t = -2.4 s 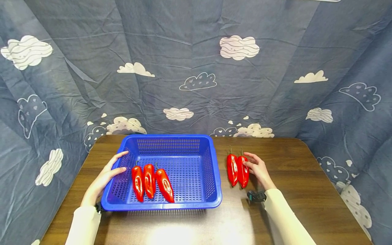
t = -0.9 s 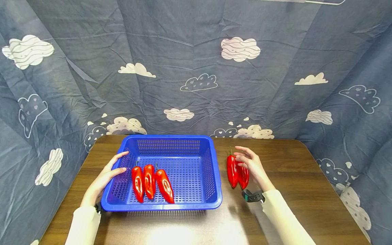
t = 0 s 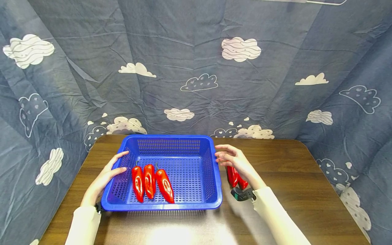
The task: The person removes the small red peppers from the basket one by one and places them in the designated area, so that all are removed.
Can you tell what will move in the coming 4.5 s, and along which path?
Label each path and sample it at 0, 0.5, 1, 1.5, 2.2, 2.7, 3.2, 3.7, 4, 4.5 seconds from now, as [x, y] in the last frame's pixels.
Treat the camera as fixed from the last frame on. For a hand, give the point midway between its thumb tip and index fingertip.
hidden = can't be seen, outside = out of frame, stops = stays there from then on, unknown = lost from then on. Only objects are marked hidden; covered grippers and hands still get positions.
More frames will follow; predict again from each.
right hand: [223, 151] [213, 151] [202, 152] [195, 154] [187, 157] [181, 160] [177, 162] [173, 167] [172, 168] [167, 172]

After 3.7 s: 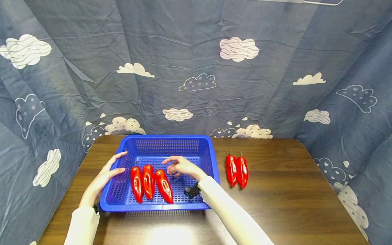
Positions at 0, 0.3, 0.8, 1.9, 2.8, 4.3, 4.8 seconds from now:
small red pepper: [164, 186] [164, 186] [164, 186] [164, 184] [167, 176] [185, 165] [195, 163]
right hand: [172, 167] [170, 168] [166, 172] [167, 173] [170, 165] [189, 152] [199, 150]

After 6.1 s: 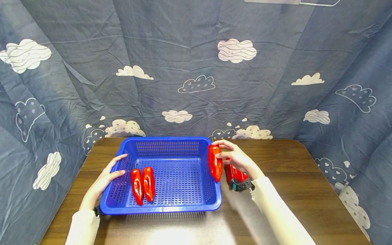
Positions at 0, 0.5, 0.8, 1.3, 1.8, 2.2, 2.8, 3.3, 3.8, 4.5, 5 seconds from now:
small red pepper: [215, 163] [223, 164] [228, 164] [235, 165] [241, 166] [244, 166] [250, 166] [254, 169] [254, 172] [251, 174] [250, 173]
right hand: [220, 150] [227, 151] [231, 151] [239, 152] [245, 153] [249, 153] [255, 154] [257, 157] [257, 161] [256, 162] [259, 160]

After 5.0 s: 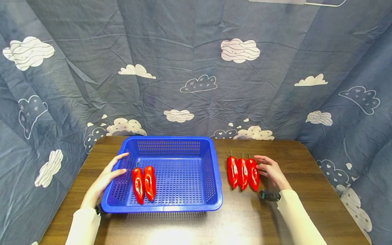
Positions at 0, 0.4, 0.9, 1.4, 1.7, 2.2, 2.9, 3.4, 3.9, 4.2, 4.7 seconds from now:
right hand: [260, 160] [260, 157] [254, 157] [246, 155] [239, 153] [231, 151] [215, 150] [205, 151] [196, 152] [191, 155] [181, 159]

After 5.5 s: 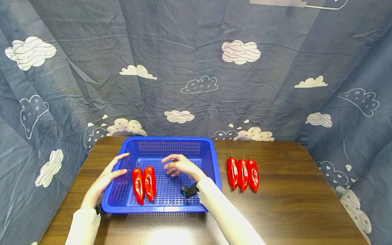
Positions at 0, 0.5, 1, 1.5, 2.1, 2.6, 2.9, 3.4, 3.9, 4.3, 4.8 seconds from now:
small red pepper: [150, 183] [150, 183] [150, 183] [150, 184] [149, 186] [147, 186] [149, 185] [151, 181] [153, 175] [154, 172] [159, 169]
right hand: [170, 164] [165, 166] [159, 169] [155, 172] [155, 174] [154, 176] [154, 175] [156, 171] [158, 165] [159, 162] [163, 158]

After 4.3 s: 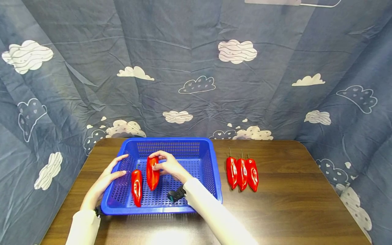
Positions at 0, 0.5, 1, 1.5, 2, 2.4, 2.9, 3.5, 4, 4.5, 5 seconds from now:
small red pepper: [153, 173] [158, 169] [162, 165] [167, 164] [175, 162] [181, 161] [187, 160] [194, 160] [202, 159] [209, 157] [215, 156]
right hand: [158, 163] [162, 159] [168, 155] [172, 153] [180, 152] [186, 150] [192, 150] [201, 149] [208, 148] [215, 147] [222, 146]

